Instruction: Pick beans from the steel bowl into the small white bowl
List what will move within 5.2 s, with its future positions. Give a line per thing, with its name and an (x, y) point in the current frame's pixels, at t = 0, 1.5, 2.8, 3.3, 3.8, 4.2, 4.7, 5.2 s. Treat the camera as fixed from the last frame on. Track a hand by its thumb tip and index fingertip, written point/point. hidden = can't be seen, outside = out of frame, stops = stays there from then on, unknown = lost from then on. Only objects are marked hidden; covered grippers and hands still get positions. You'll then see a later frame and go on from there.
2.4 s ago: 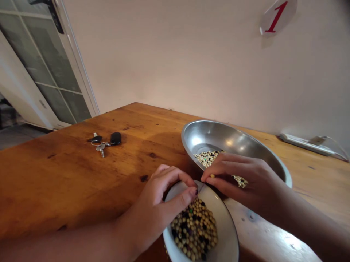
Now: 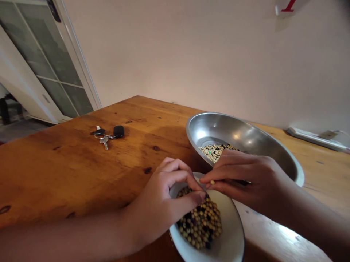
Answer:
yellow soybean: hidden hidden hidden hidden (224, 158) (220, 165) (213, 176) (211, 177)
thin needle with thread: (203, 188) (205, 189) (207, 184) stops
left hand: (206, 193)/(201, 199) (203, 189)/(198, 197) (205, 190)/(203, 194) stops
right hand: (207, 182)/(202, 185) (208, 184)/(196, 176) (227, 167)/(217, 169) (223, 165)/(221, 167) (222, 160)/(219, 154) (218, 170)/(217, 171) (216, 178)/(211, 167) (212, 179)/(210, 176)

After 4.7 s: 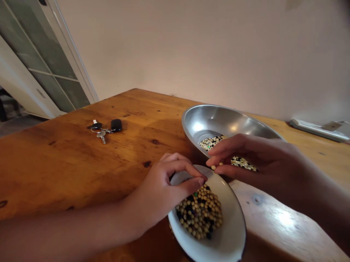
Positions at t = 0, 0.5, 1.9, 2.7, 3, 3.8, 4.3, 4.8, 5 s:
yellow soybean: (213, 167) (211, 169) (210, 175) (216, 169) (215, 171) (214, 171) (213, 173) (209, 173) (206, 176)
left hand: (204, 179)/(202, 184) (204, 179)/(202, 186) (207, 188)/(211, 182) (206, 182)/(205, 186) (207, 181)/(206, 186) (206, 179)/(203, 185) stops
right hand: (216, 170)/(211, 158) (212, 170)/(210, 167) (213, 169)/(212, 175) (215, 176)/(210, 162) (212, 176)/(210, 166) (211, 174)/(205, 168) (210, 175)/(205, 171) (211, 174)/(211, 175) (209, 176)/(208, 177)

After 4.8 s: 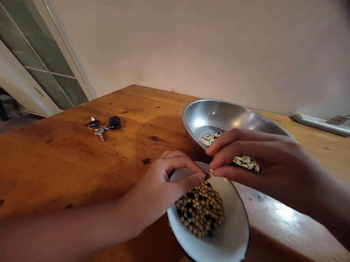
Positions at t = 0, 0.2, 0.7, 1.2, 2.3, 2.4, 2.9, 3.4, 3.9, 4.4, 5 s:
thin needle with thread: (209, 173) (207, 176) (213, 176) hidden (214, 187) (218, 181) (215, 170) stops
left hand: (206, 176)/(204, 181) (207, 178)/(204, 183) (203, 174)/(208, 181) (199, 169)/(205, 177) (212, 220)/(217, 207) (216, 241)/(220, 218) (208, 237)/(204, 230) (208, 236)/(209, 229) (209, 237)/(198, 230) (209, 237)/(213, 220) (210, 237)/(205, 226)
right hand: (213, 171)/(213, 172) (211, 173)/(210, 175) (214, 174)/(222, 174) (211, 193)/(220, 196) (214, 175)/(219, 179) (215, 169)/(219, 171) (216, 159)/(221, 159) stops

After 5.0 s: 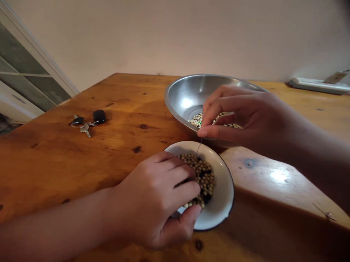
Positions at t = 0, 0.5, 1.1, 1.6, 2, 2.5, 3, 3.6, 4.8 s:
thin needle with thread: (199, 146) (199, 146) (199, 146) (197, 146) (199, 144) (198, 144) (199, 141) (212, 143) hidden
left hand: (198, 206)/(197, 197) (195, 203)/(183, 200) (196, 204)/(199, 188) (208, 218)/(210, 190) (207, 215)/(200, 192) (200, 204)/(199, 182) (182, 205)/(187, 183) (183, 152)/(202, 143) (166, 129)/(178, 130)
right hand: (197, 134)/(205, 135) (197, 134)/(205, 135) (196, 133)/(206, 134) (196, 135)/(204, 135) (201, 134)/(206, 132) (199, 132)/(206, 132) (198, 127)/(207, 126) (227, 148)/(241, 134) (218, 127)/(211, 123)

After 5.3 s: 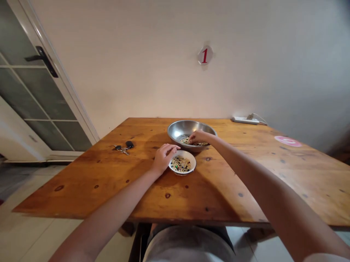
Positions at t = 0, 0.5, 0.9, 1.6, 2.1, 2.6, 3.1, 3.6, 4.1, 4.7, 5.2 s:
left hand: (175, 148)/(179, 149) (173, 145)/(174, 153) (177, 148)/(177, 156) (177, 154)/(175, 157) (178, 157)/(175, 160) stops
right hand: (187, 139)/(187, 140) (192, 132)/(189, 133) (194, 135)/(187, 132) (183, 149)/(179, 148) (185, 148)/(180, 147) (185, 149)/(180, 147) (185, 150)/(179, 148) (185, 149)/(180, 147) (185, 149)/(180, 148) (184, 151)/(179, 148) (185, 149)/(181, 145)

